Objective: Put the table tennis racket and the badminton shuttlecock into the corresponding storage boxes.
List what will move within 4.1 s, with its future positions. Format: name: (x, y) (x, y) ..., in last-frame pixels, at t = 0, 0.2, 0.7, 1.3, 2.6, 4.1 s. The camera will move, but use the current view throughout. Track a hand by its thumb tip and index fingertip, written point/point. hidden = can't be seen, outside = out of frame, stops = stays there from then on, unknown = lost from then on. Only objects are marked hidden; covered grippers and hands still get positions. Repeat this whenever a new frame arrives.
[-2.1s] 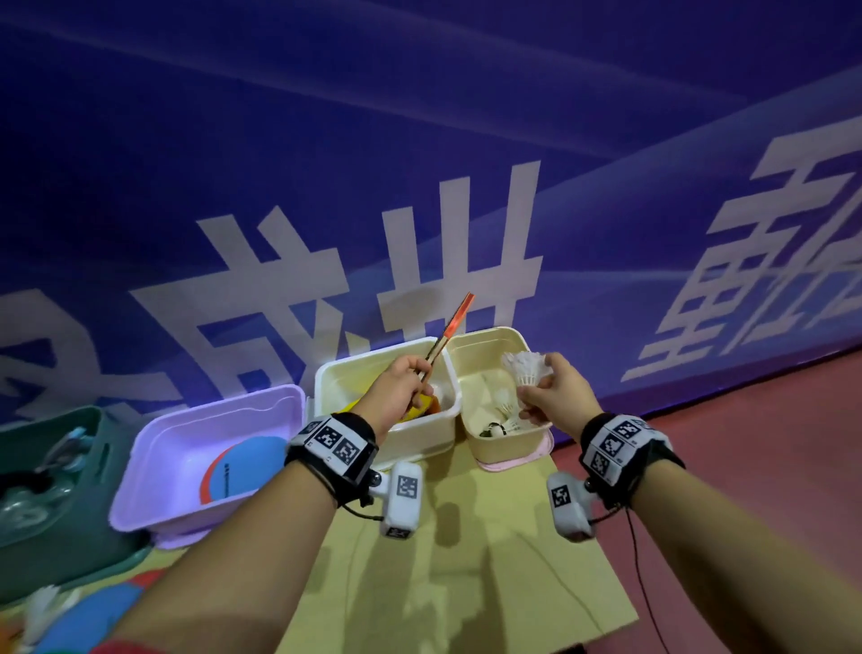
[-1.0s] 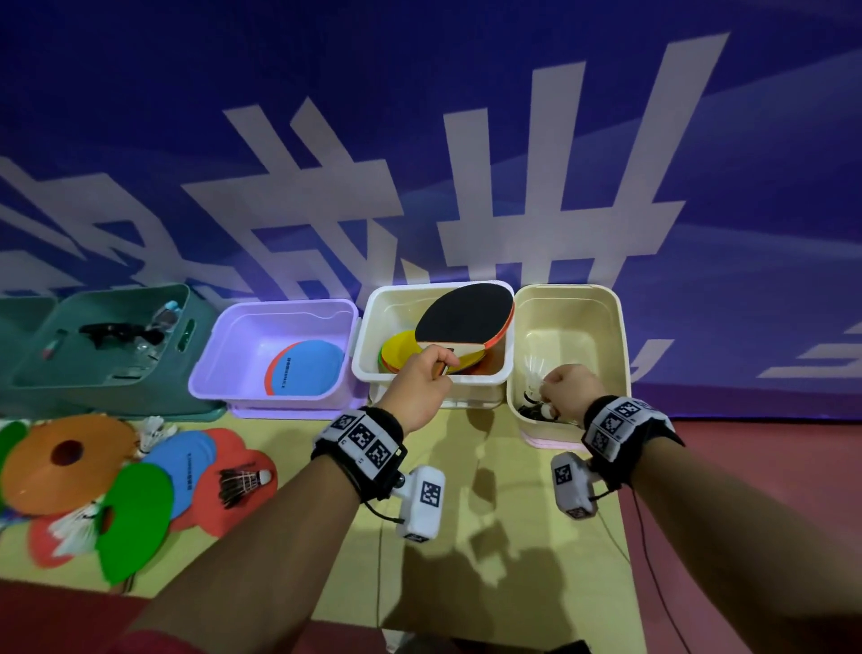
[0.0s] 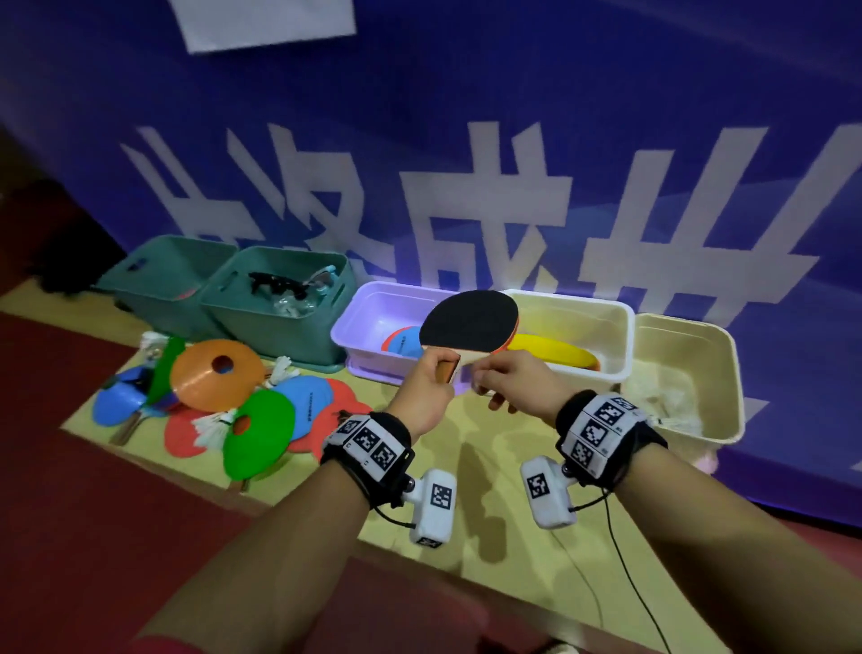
black and red table tennis racket: (469, 325) (363, 344) (72, 426) (12, 339) (132, 243) (171, 292)
left hand: (446, 389)/(457, 359) (348, 418)/(354, 382) (77, 509)/(82, 464) (46, 402)/(37, 367) (107, 255)/(116, 249) (145, 289)/(159, 287)
right hand: (477, 373)/(472, 380) (358, 403)/(360, 414) (48, 501)/(71, 516) (0, 396)/(26, 397) (134, 264)/(142, 258) (183, 284)/(191, 285)

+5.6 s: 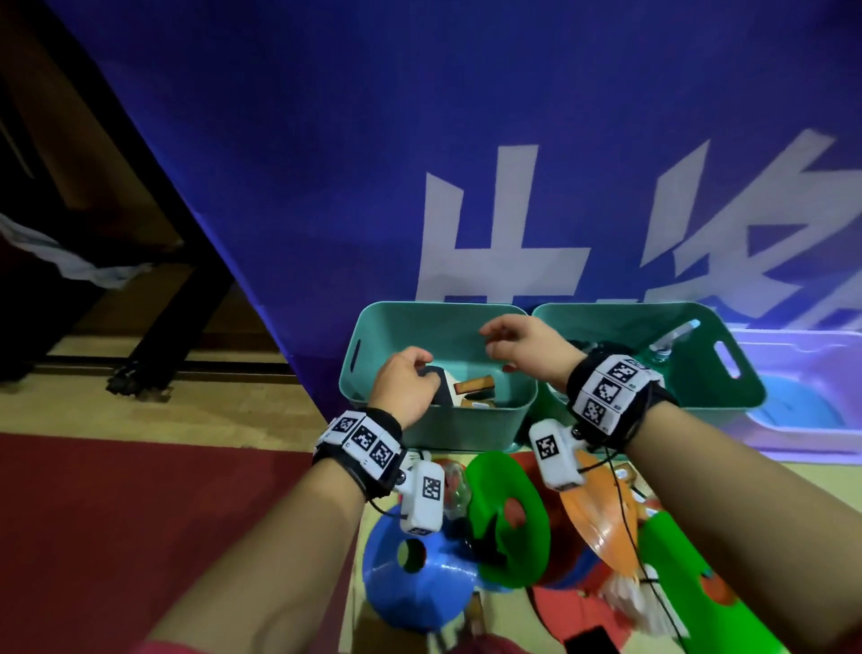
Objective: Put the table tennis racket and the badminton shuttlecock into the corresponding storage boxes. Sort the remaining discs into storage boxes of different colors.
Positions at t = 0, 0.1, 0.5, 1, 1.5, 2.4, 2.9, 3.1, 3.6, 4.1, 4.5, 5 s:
black feather shuttlecock: hidden hidden hidden (840, 548) (840, 548) (844, 541) (830, 542) (834, 528) (840, 499) (829, 484) (827, 482) (861, 478)
flat red disc: hidden hidden hidden (809, 552) (809, 552) (809, 552) (809, 552) (808, 551) (800, 540) (760, 522) (777, 515) (827, 502)
left hand: (432, 372)/(432, 357) (447, 378)/(446, 361) (609, 472)/(608, 447) (845, 561)/(839, 540) (834, 543)/(839, 530) (770, 519)/(760, 508) (774, 528)/(757, 513) (774, 527)/(747, 507) (771, 511)/(770, 515) (732, 499)/(715, 492) (747, 491)/(749, 486) (803, 478)/(808, 472)
right hand: (489, 349)/(482, 335) (505, 357)/(498, 342) (707, 454)/(691, 430) outside outside outside/(840, 525) (852, 549)/(816, 524) (861, 544)/(842, 532) (853, 529)/(848, 512) (843, 512)/(840, 497) (844, 510)/(833, 495) outside/(860, 494)

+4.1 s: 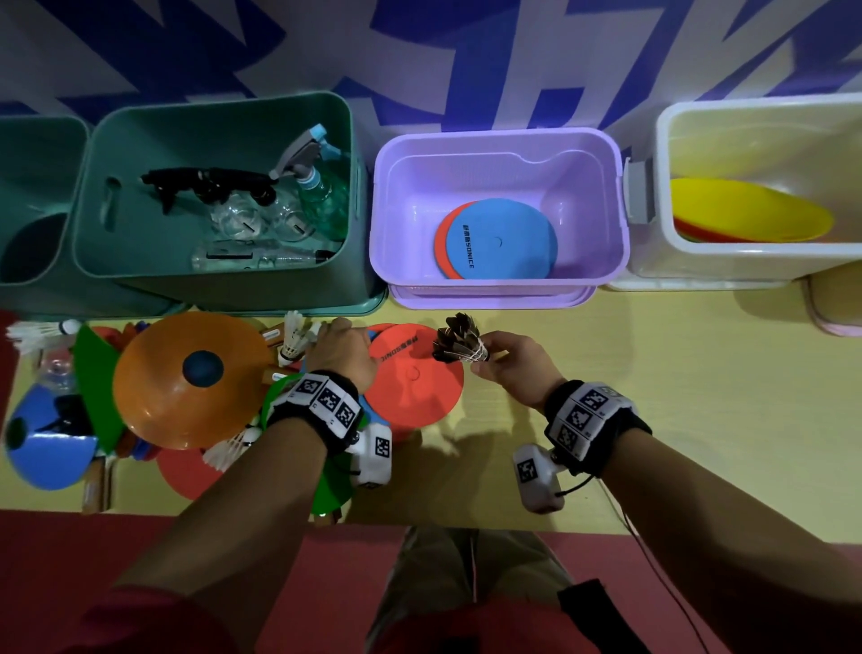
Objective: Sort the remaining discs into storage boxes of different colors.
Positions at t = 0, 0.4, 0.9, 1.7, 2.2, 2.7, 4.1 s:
black feather shuttlecock: (461, 341) (458, 339) (475, 336) (515, 312) (637, 255) (739, 173) (654, 221)
flat red disc: (414, 375) (414, 371) (442, 361) (474, 323) (555, 286) (527, 239) (490, 231)
left hand: (375, 357)/(367, 349) (380, 350)/(377, 347) (415, 339)/(411, 335) (454, 295)/(457, 289) (508, 235)/(510, 207) (500, 206)/(531, 200) (488, 228)/(486, 225)
right hand: (472, 368)/(472, 353) (469, 366)/(469, 351) (477, 373)/(480, 352) (512, 359)/(514, 336) (608, 322)/(618, 304) (709, 238)/(732, 243) (656, 263)/(663, 269)

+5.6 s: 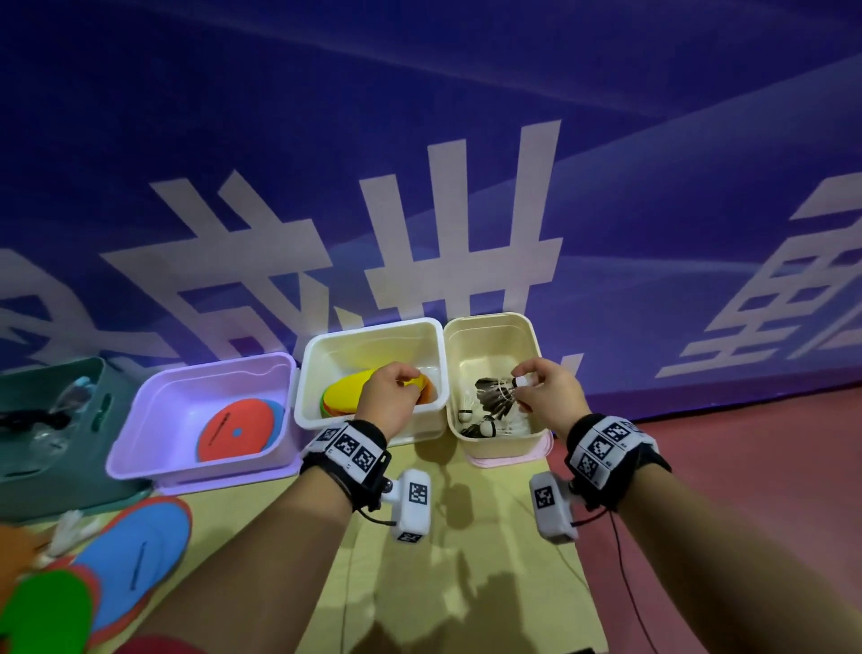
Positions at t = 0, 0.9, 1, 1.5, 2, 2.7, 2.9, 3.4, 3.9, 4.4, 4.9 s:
green saucer cone: (44, 614) (44, 614) (44, 614) (44, 614) (44, 614) (44, 614) (15, 651) outside outside outside outside
flat disc stack, red over blue: (119, 573) (119, 573) (119, 573) (119, 573) (119, 573) (119, 573) (119, 573) (119, 573) (78, 598) (89, 606) (137, 573)
left hand: (412, 385)/(419, 373) (398, 406)/(409, 391) (398, 403)/(408, 389) (255, 464)/(264, 446) (28, 623)/(46, 599) outside outside outside outside outside outside
right hand: (520, 392)/(514, 378) (490, 416)/(487, 393) (491, 409)/(484, 386) (334, 417)/(323, 406) (121, 538)/(112, 526) (20, 639)/(29, 622) (54, 632)/(60, 617) (61, 618)/(66, 604) (71, 605)/(79, 590) (75, 595)/(97, 564) (136, 559)/(142, 554)

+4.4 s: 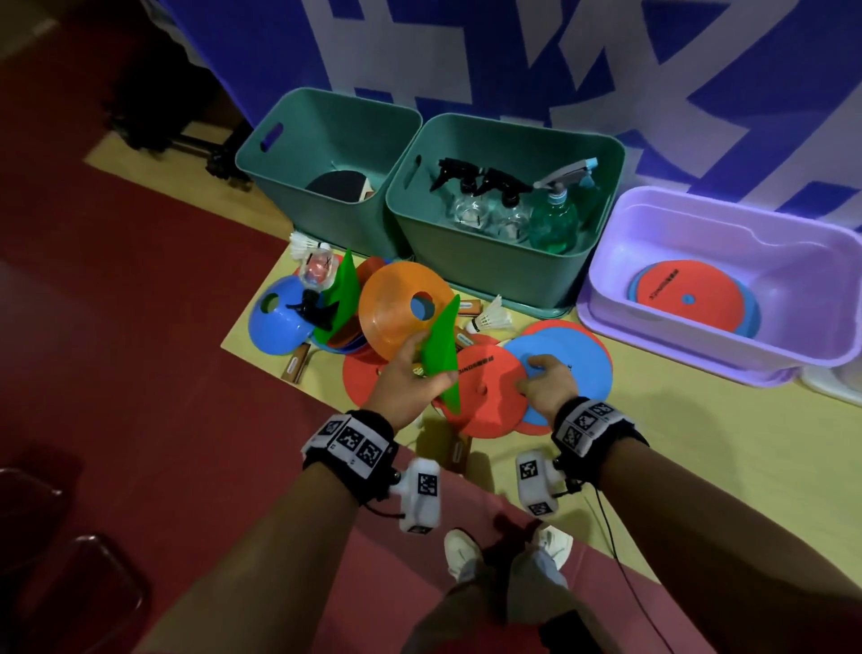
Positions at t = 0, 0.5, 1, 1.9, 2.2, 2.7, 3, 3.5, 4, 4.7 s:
green saucer cone: (442, 353) (449, 342) (450, 351) (574, 274) (617, 246) (605, 239) (589, 238) (606, 234) (824, 236) outside
flat disc stack, red over blue: (496, 388) (531, 381) (530, 380) (720, 313) (772, 282) (703, 279) (701, 275) (699, 297) stops
left hand: (457, 373)/(438, 333) (465, 347)/(447, 320) (453, 362)/(436, 329) (523, 290)/(543, 271) (582, 265)/(594, 244) (561, 253)/(568, 218) (545, 245)/(551, 215) (556, 237)/(562, 210) (779, 227)/(789, 192) outside
right hand: (521, 382)/(529, 362) (570, 380)/(568, 376) (575, 381)/(570, 368) (804, 326)/(814, 288) outside/(856, 267) (774, 283)/(768, 262) (728, 285)/(722, 264) (728, 310)/(726, 296) outside outside

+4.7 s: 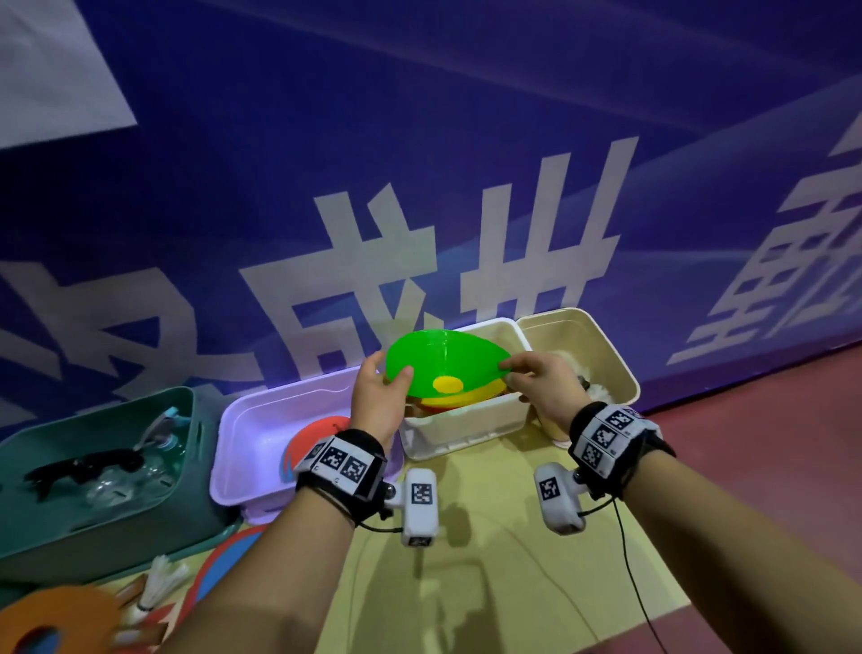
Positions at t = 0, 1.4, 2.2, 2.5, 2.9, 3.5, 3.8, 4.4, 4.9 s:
green saucer cone: (447, 364) (452, 387) stops
orange saucer cone: (57, 624) (57, 624) (57, 624) (57, 624) outside (58, 633) (81, 618) (107, 609) (98, 611)
flat disc stack, blue over red: (225, 566) (225, 566) (225, 566) (225, 566) (225, 566) (225, 566) (225, 566) (247, 582) (242, 586)
left hand: (409, 366)/(391, 349) (356, 428)/(367, 421) outside outside outside outside outside outside/(28, 651) outside
right hand: (509, 377)/(500, 368) (451, 396)/(443, 387) (131, 573)/(129, 559) (99, 624)/(98, 611) (131, 635)/(129, 625) (185, 611)/(183, 596) (240, 590)/(243, 569) (261, 581)/(283, 552) (268, 574)/(293, 556)

